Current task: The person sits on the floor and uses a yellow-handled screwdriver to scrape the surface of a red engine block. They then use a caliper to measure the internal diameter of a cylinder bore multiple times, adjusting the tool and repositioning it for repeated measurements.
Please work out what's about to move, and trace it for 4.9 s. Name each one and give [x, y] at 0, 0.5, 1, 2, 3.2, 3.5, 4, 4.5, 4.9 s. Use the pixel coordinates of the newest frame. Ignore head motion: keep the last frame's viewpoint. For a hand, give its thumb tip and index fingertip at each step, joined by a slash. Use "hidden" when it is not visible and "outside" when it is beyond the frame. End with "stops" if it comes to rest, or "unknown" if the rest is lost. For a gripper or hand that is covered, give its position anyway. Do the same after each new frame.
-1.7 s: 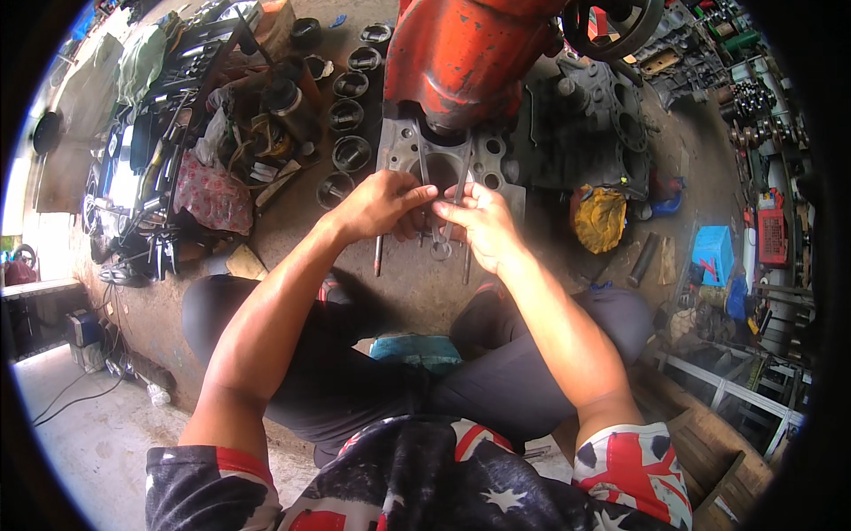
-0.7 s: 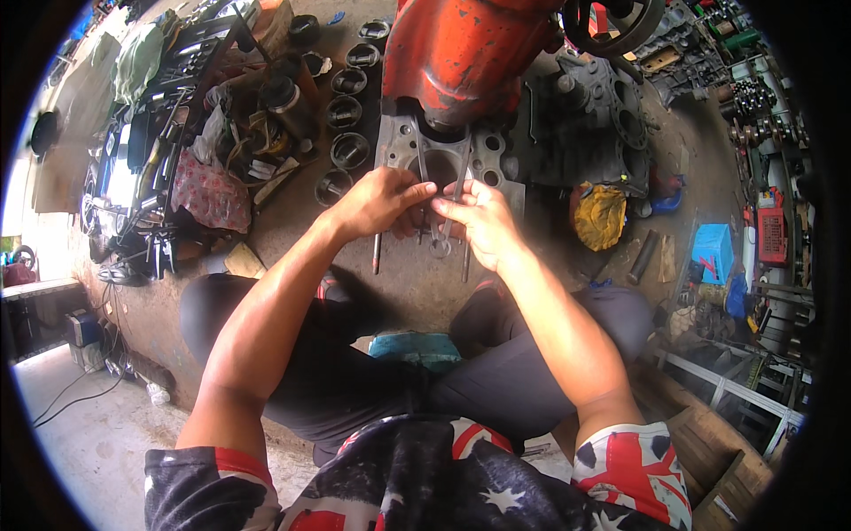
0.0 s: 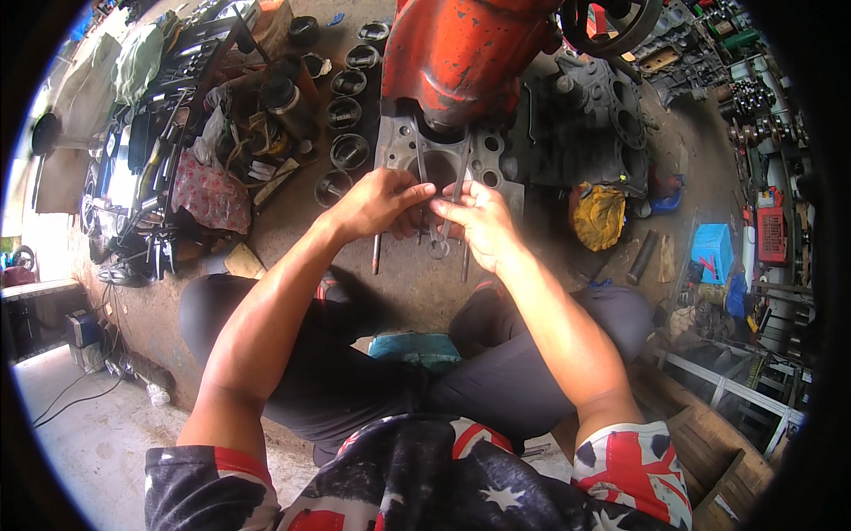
steel spring caliper: [439, 208] [443, 205] [443, 206] [480, 311] [462, 336] [485, 373] [448, 368] stops
C-frame outside micrometer: hidden hidden hidden hidden [661, 138] [606, 174] [416, 182] [409, 190] [407, 190]
left hand: [432, 187]/[418, 209] [432, 188]/[420, 208] [433, 189]/[420, 208] [452, 262]/[441, 283] [451, 316]/[441, 329] [471, 359]/[447, 366] [440, 352]/[421, 364] stops
right hand: [436, 201]/[443, 192] [438, 201]/[446, 190] [438, 203]/[445, 192] [511, 326]/[510, 294] [654, 140]/[661, 149] [610, 186]/[614, 161] [435, 181]/[424, 170] [427, 187]/[421, 177] [425, 188]/[419, 176]

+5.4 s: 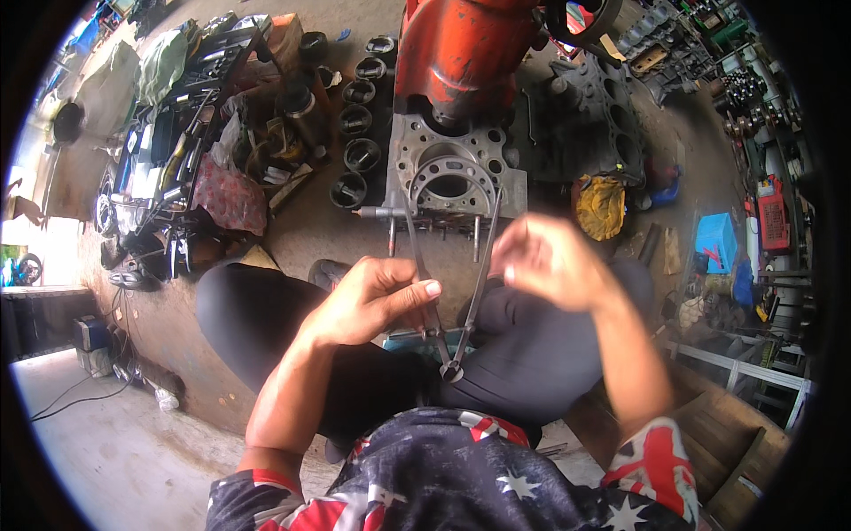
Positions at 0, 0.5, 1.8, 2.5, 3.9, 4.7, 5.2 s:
steel spring caliper: [449, 308] [478, 332] [450, 293] [451, 293] [452, 293] [486, 334] [482, 330]
left hand: [438, 287]/[425, 309] [445, 275]/[440, 280] [444, 309]/[429, 320] [445, 310]/[430, 319] [445, 309]/[430, 320] [415, 197]/[425, 198] [488, 252]/[471, 208]
right hand: [507, 278]/[499, 255] [494, 374]/[477, 333] [449, 317]/[455, 305] [448, 317]/[455, 305] [449, 317]/[455, 305] [502, 378]/[493, 347] [491, 368]/[488, 333]

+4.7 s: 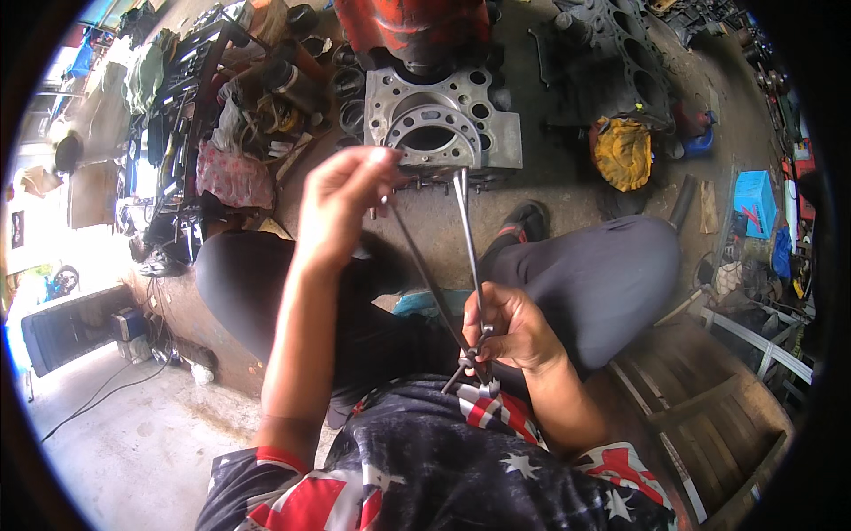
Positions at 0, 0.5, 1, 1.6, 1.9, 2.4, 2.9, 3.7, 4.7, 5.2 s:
steel spring caliper: [460, 305] [463, 299] [466, 293] [468, 292] [477, 284] [478, 276] [478, 275] [502, 262] [655, 99] [655, 95]
left hand: [374, 157]/[391, 155] [482, 207]/[463, 160] [489, 218]/[461, 166] [489, 226]/[461, 171] [430, 178]/[427, 191] [405, 164]/[418, 192] [407, 167]/[425, 193] [397, 165]/[422, 193] [261, 279]/[271, 268] [358, 157]/[326, 140]
right hand: [479, 356]/[472, 319] [472, 342]/[472, 302] [469, 333]/[473, 295] [472, 327]/[472, 292] [476, 313]/[480, 280] [476, 306]/[481, 273] [474, 300]/[481, 274] [496, 287]/[506, 258] [653, 100]/[665, 94] [654, 100]/[662, 94]

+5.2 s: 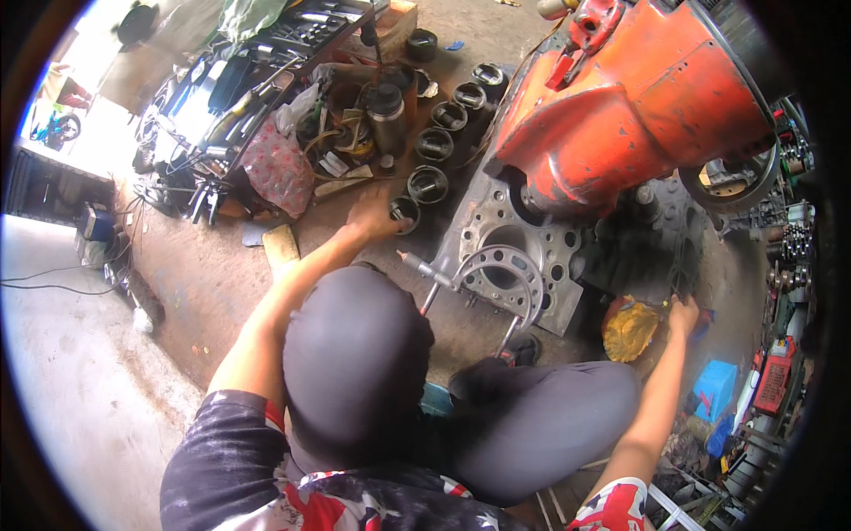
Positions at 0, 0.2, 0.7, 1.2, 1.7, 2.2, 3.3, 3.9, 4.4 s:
C-frame outside micrometer: [505, 256] [505, 256] [496, 256] [482, 259] [550, 457] [519, 427] [506, 325] [509, 333] [512, 332]
metal engine piston: [427, 185] [427, 185] [427, 185] [426, 182] [381, 179] [589, 340] [585, 326] stops
metal engine piston: [402, 214] [404, 214] [396, 234] [396, 234] [396, 234] [396, 234] hidden hidden hidden
left hand: [408, 222]/[385, 185] [414, 239]/[396, 190] [428, 220]/[402, 175] [435, 206]/[415, 155] [370, 209]/[391, 94] [521, 316]/[623, 267] [539, 321]/[581, 259] stops
right hand: [676, 293]/[685, 289] [667, 280]/[677, 262] [519, 287]/[510, 247] [506, 268]/[501, 251] [601, 391]/[577, 393] [606, 393]/[586, 389] [587, 317]/[568, 311] [589, 314]/[569, 315] [591, 310]/[571, 311]

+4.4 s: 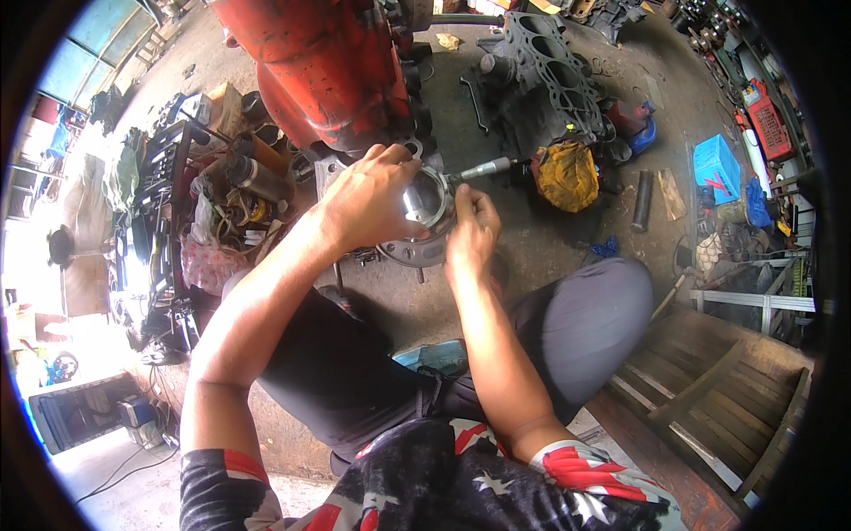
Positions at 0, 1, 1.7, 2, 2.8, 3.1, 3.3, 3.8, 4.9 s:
right hand: [465, 185]/[452, 200] [461, 193]/[476, 184] [461, 191]/[470, 180] [459, 185]/[467, 173] [466, 194]/[476, 185] [465, 193]/[476, 183] [466, 193]/[476, 183] [460, 185]/[474, 173] [463, 199]/[470, 191]

